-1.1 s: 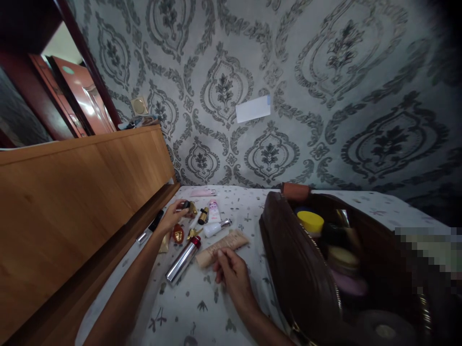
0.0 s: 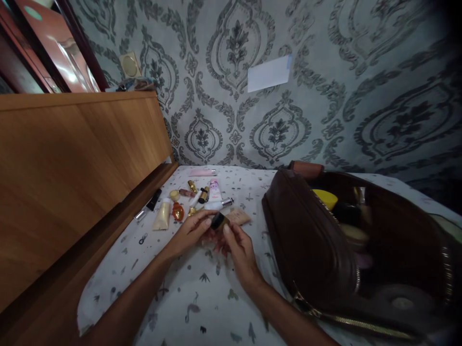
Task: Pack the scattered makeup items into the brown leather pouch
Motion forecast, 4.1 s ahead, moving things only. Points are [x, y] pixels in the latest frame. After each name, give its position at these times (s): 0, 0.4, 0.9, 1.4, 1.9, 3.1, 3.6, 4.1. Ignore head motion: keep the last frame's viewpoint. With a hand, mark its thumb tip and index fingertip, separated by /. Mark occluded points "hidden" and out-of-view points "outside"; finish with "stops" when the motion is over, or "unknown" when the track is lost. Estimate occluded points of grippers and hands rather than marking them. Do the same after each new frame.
small dark jar with black lid: [219, 222] [220, 224] [220, 227] [220, 227] [220, 225] [248, 265] outside [441, 261]
left hand: [213, 220]/[220, 213] [217, 227]/[223, 215] [218, 229]/[216, 222] [218, 228]/[216, 223] [218, 228]/[218, 221] [247, 276]/[243, 248] outside outside/[412, 239]
right hand: [224, 224]/[218, 227] [231, 223]/[218, 239] [231, 223]/[212, 246] [231, 223]/[212, 247] [232, 223]/[211, 246] [236, 223]/[223, 241] [228, 228]/[219, 245] [217, 227]/[209, 238]

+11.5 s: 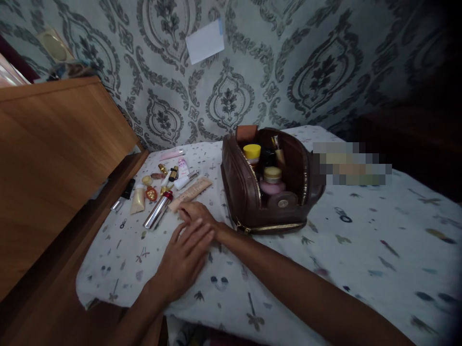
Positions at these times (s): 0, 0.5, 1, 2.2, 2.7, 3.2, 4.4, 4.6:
left hand: [199, 246]/[212, 231] [197, 209]/[197, 183] [273, 163]/[261, 164] [258, 174]/[255, 173] [285, 147]/[273, 152] [193, 187]/[188, 197] [144, 181]/[144, 177] [146, 181]/[145, 177]

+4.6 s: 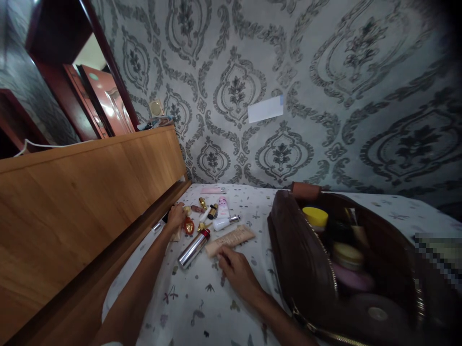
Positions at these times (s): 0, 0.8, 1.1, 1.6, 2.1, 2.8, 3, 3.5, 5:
small cream jar with gold lid: [186, 210] [184, 209] [191, 211] [221, 240] [225, 245] [219, 242] [223, 245] [220, 244] [327, 241]
left hand: [185, 211]/[185, 206] [187, 209]/[186, 209] [193, 213]/[190, 209] [222, 251]/[219, 234] [225, 253]/[224, 237] [220, 251]/[217, 235] [221, 254]/[220, 237] [218, 249]/[217, 236] [328, 237]/[333, 236]
right hand: [219, 255]/[218, 264] [220, 257]/[217, 264] [222, 256]/[220, 262] [230, 239]/[222, 243] [229, 240]/[223, 238] [222, 244]/[222, 233] [226, 240]/[221, 238] [233, 238]/[223, 245] [230, 240]/[228, 256]

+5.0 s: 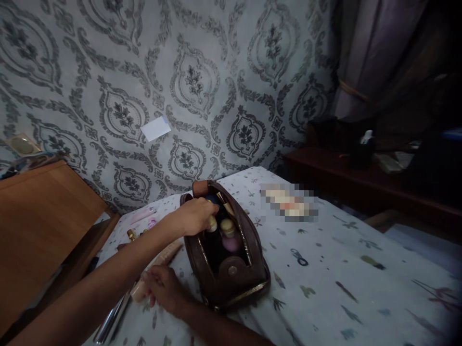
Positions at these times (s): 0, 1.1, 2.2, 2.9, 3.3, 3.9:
amber-red perfume bottle: [111, 277] [111, 277] [111, 277] [109, 276] [112, 271] [125, 281]
left hand: [207, 222]/[212, 219] [194, 208]/[200, 209] [119, 306]/[118, 291] [105, 278]/[105, 277] [113, 271]/[107, 270] [123, 294]/[125, 272]
right hand: [140, 272]/[148, 288] [140, 272]/[147, 288] [137, 275]/[141, 283] [133, 284]/[138, 291] [134, 283]/[140, 291] [133, 280]/[137, 277]

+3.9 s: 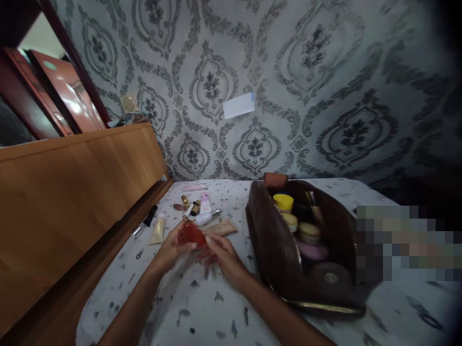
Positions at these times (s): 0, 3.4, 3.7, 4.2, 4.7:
left hand: [197, 244]/[195, 227] [331, 251]/[346, 259] [327, 247]/[353, 258] [346, 255]/[348, 258] [342, 251]/[342, 254]
right hand: [205, 237]/[200, 236] [196, 249]/[196, 259] [199, 248]/[201, 261] [197, 246]/[199, 255] [196, 245]/[195, 253]

